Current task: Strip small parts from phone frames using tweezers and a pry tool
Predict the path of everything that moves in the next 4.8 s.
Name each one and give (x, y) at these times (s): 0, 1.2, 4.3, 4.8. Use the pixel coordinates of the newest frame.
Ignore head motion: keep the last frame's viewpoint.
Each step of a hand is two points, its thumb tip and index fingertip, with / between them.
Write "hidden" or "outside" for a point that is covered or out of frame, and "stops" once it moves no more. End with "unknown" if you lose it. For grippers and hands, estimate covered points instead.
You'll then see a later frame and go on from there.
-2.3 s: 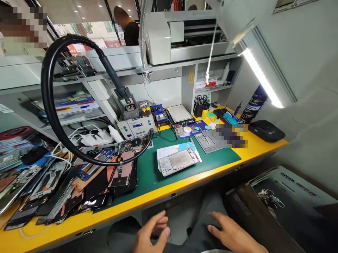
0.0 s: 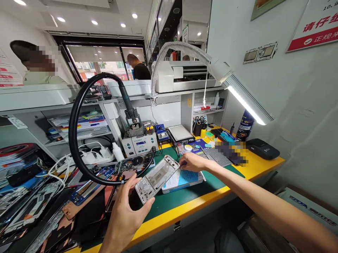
silver phone frame: (157, 179) (169, 188) hidden (176, 210)
left hand: (149, 196)/(137, 176) (161, 215)/(149, 184) unknown
right hand: (178, 169)/(178, 166) (196, 174)/(197, 177) unknown

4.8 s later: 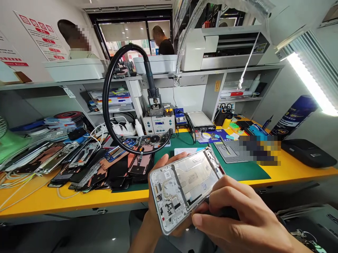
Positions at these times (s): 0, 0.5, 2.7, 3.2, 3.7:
silver phone frame: (186, 186) (186, 182) (183, 161) (178, 175) (181, 177)
left hand: (175, 192)/(158, 162) (200, 206)/(166, 158) (152, 143)/(159, 135) (172, 165)/(188, 166) (174, 167)/(189, 168)
right hand: (203, 217)/(194, 223) (204, 206)/(193, 207) unknown

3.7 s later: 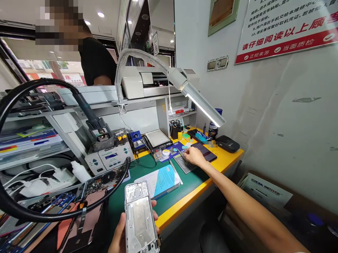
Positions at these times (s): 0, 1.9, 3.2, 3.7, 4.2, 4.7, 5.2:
silver phone frame: (141, 219) (133, 224) stops
thin metal pry tool: (182, 156) (148, 208) stops
left hand: (130, 211)/(149, 201) (121, 215)/(137, 210) (121, 216)/(135, 210) (123, 215)/(136, 209) (123, 215)/(133, 212) stops
right hand: (183, 154)/(184, 151) (138, 215)/(128, 212) (137, 218)/(126, 214) stops

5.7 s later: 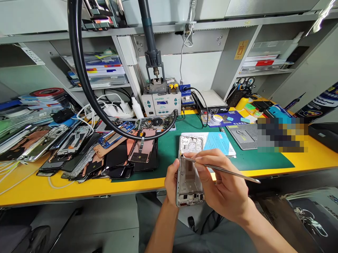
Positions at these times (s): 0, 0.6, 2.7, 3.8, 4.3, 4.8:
silver phone frame: (191, 171) (191, 172) (187, 172) hidden hidden (197, 187)
thin metal pry tool: (221, 169) (222, 175) (220, 187) (291, 228) outside outside
left hand: (180, 159)/(187, 159) (181, 160)/(190, 160) (175, 165)/(183, 163) unknown
right hand: (198, 169)/(195, 162) (199, 173)/(194, 167) (203, 181)/(196, 177) (236, 212)/(238, 208) (233, 233)/(240, 231) (234, 237)/(247, 240)

